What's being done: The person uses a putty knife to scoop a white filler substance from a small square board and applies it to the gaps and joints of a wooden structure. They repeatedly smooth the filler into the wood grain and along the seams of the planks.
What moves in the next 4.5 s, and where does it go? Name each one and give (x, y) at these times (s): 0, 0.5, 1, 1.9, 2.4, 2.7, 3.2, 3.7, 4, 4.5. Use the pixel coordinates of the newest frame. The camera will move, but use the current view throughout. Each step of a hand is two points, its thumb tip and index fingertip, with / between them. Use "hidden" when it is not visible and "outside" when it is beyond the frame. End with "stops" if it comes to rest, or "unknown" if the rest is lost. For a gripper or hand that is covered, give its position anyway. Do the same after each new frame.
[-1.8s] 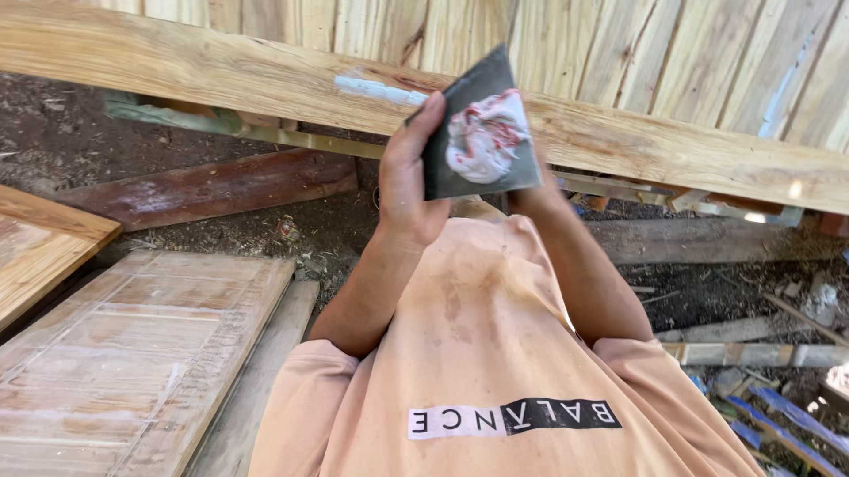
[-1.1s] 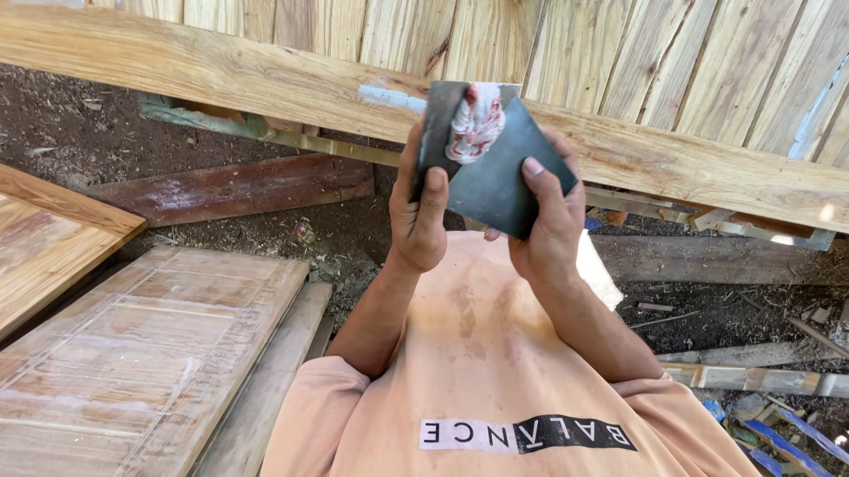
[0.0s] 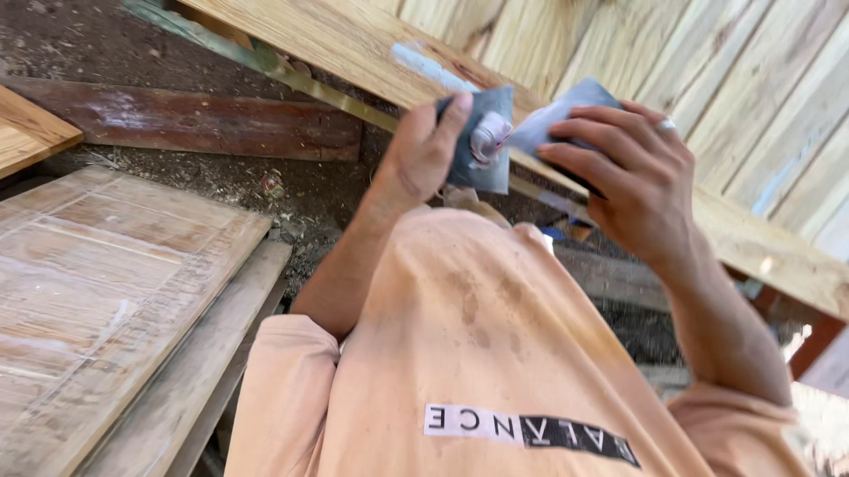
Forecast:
square metal plate with filler: (483, 138) (497, 163) (525, 142) (542, 137) (502, 147) (518, 151) (508, 168) (512, 158) (522, 104) (560, 146)
flat metal putty scraper: (570, 127) (562, 149) (595, 148) (583, 167) (583, 139) (563, 156) (552, 183) (586, 172) (607, 178) (607, 197)
left hand: (470, 103)/(488, 131) (487, 117)/(503, 128) (478, 116)/(518, 101) (532, 144)/(538, 106) (486, 113)/(508, 126) (499, 122)/(515, 134) (498, 143)/(505, 159) (468, 135)/(508, 121) (464, 146)/(483, 88) (539, 170)/(563, 120)
right hand: (547, 170)/(538, 153) (549, 185)/(533, 156) (584, 175)/(592, 160) (581, 186)/(571, 155) (567, 167)/(550, 151) (577, 199)/(548, 168) (571, 229)/(549, 197) (582, 213)/(585, 197) (610, 195)/(624, 140) (603, 206)/(591, 178)

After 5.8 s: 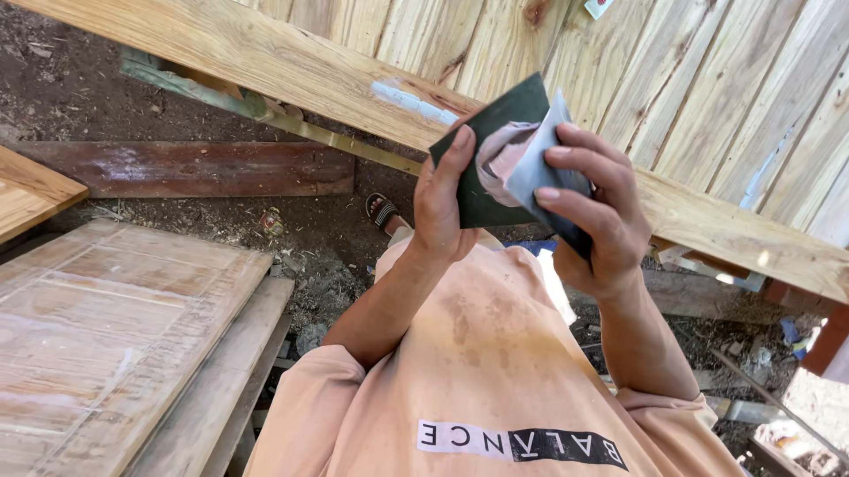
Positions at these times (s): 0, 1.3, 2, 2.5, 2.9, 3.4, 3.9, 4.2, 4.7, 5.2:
square metal plate with filler: (496, 156) (511, 135) (480, 157) (486, 138) (501, 183) (485, 141) (496, 112) (517, 139) (491, 167) (471, 228)
flat metal putty scraper: (549, 170) (536, 162) (551, 135) (522, 153) (554, 198) (570, 163) (537, 183) (551, 182) (512, 199) (486, 230)
left hand: (459, 139)/(490, 113) (492, 148)/(507, 114) (463, 114)/(484, 137) (473, 122)/(479, 144) (459, 157)/(496, 137) (421, 138)/(461, 116) (455, 164)/(452, 112) (485, 173)/(494, 122) (475, 134)/(499, 164) (489, 165)/(483, 207)
right hand: (555, 207)/(548, 196) (548, 188)/(523, 171) (543, 170)/(513, 154) (545, 180)/(513, 162) (548, 230)/(555, 214) (572, 183)/(574, 145) (558, 192)/(557, 145) (569, 184)/(570, 136) (522, 214)/(497, 185) (503, 263)/(474, 241)

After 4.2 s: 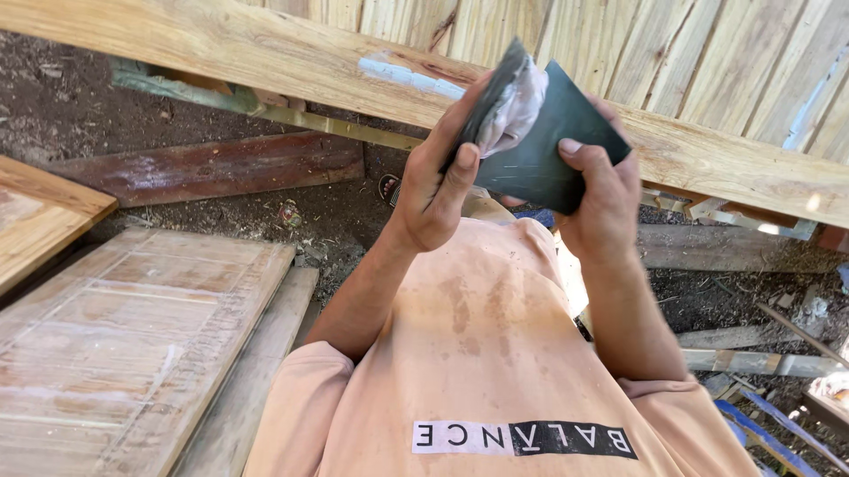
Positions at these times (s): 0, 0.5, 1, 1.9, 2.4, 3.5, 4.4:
square metal plate with filler: (501, 103) (480, 137) (470, 205) (472, 136) (492, 142) (522, 204) (552, 231)
flat metal putty scraper: (549, 146) (504, 171) (483, 206) (548, 133) (627, 87) (516, 274) (674, 217)
left hand: (468, 146)/(475, 87) (455, 104)/(491, 132) (481, 135)/(482, 181) (417, 117)/(435, 88) (432, 117)/(456, 86) (481, 172)/(504, 163) (518, 226)/(535, 205)
right hand: (569, 146)/(568, 92) (518, 186)/(485, 157) (504, 239)/(471, 219) (564, 169)/(545, 146) (672, 134)/(698, 79) (536, 206)/(520, 198) (672, 235)/(668, 234)

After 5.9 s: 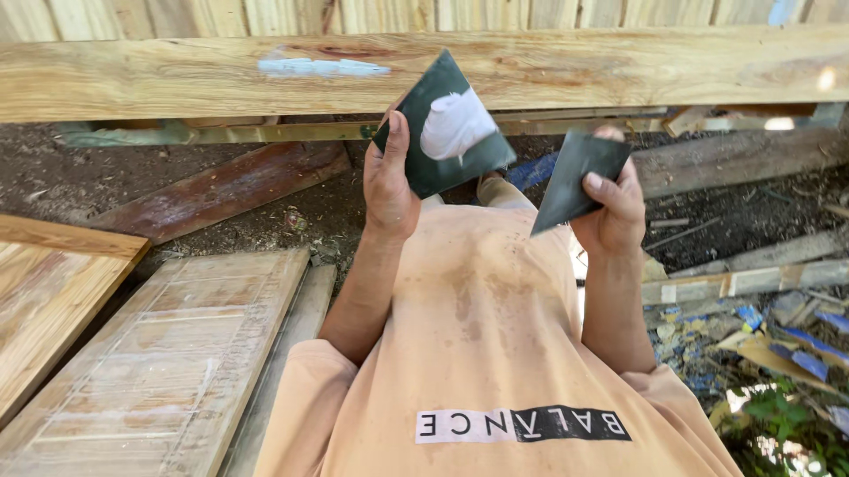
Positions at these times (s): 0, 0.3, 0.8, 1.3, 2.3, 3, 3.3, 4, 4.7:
square metal plate with filler: (448, 130) (448, 105) (495, 134) (446, 153) (436, 178) (432, 146) (456, 155) (423, 141) (538, 118)
flat metal putty scraper: (578, 180) (533, 154) (534, 136) (505, 120) (471, 181) (537, 176) (516, 168) (471, 154) (612, 14)
left hand: (394, 126)/(415, 110) (405, 149)/(421, 104) (474, 148)/(482, 125) (407, 125)/(441, 131) (396, 175)/(424, 147) (409, 192)/(416, 136) (448, 180)/(453, 131) (379, 135)/(413, 116) (480, 135)/(491, 101)
right hand: (595, 169)/(593, 135) (563, 158)/(564, 117) (570, 180)/(542, 158) (503, 161)/(478, 154) (495, 215)/(473, 216) (560, 180)/(560, 129) (523, 185)/(511, 151) (470, 193)/(463, 178) (666, 2)/outside

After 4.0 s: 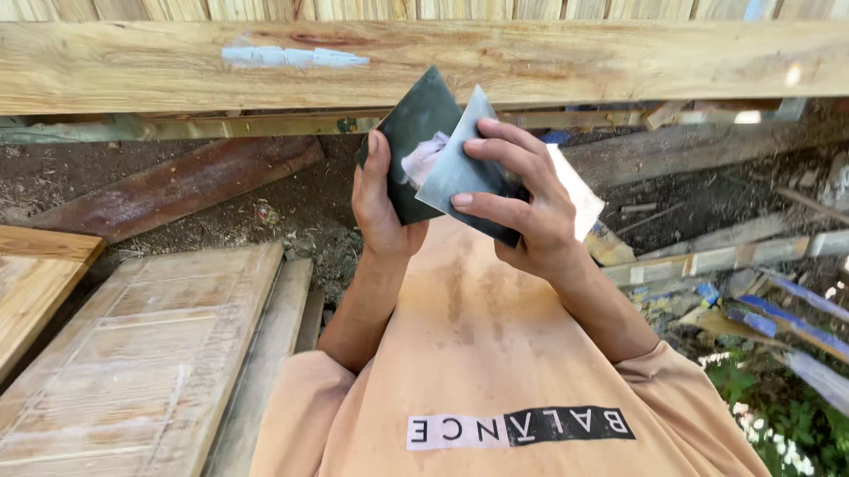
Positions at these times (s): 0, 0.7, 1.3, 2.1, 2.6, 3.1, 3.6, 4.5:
square metal plate with filler: (417, 151) (537, 129) (380, 177) (267, 148) (284, 128) (269, 214) (290, 214) (295, 199)
flat metal putty scraper: (472, 170) (612, 22) (483, 107) (411, 34) (299, 56) (328, 15) outside outside
left hand: (369, 145)/(405, 124) (479, 147)/(489, 110) (331, 207)/(341, 168) (209, 143)/(244, 120) (218, 104)/(253, 93) (230, 229)/(248, 209) (250, 231)/(267, 209) (253, 214)/(273, 191)
right hand: (469, 209)/(465, 198) (668, 14)/outside (499, 107)/(480, 95) (420, 36)/(426, 11) (333, 75)/(306, 98) unknown

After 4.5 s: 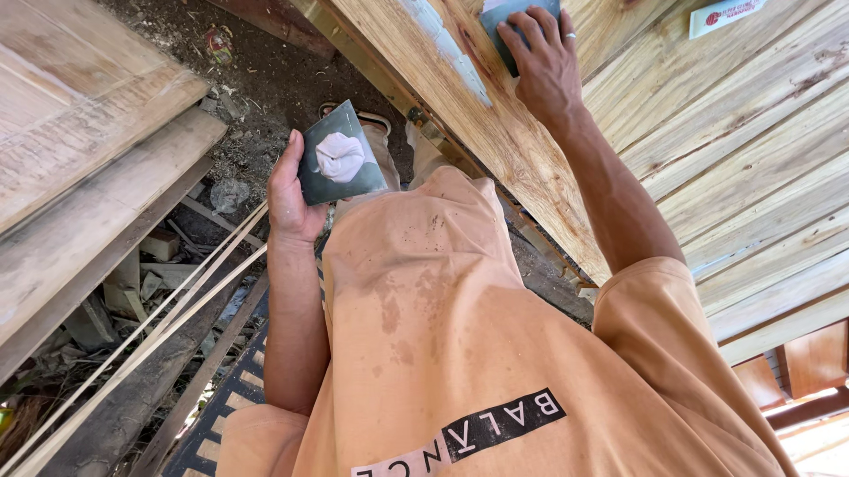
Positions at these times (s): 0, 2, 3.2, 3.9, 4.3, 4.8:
square metal plate with filler: (338, 156) (343, 184) (346, 202) (362, 180) (377, 139) (370, 161)
flat metal putty scraper: (517, 27) (536, 5) hidden (519, 21) (446, 128) (476, 178)
left hand: (287, 135)/(324, 129) (279, 165)/(314, 143) (289, 184)/(320, 166) (309, 158)/(343, 144) (307, 127)/(350, 94) (316, 151)/(359, 125)
right hand: (526, 66)/(503, 25) (573, 9)/outside outside/(571, 11) (553, 37)/(520, 26) (458, 175)/(429, 156) (488, 179)/(461, 160)

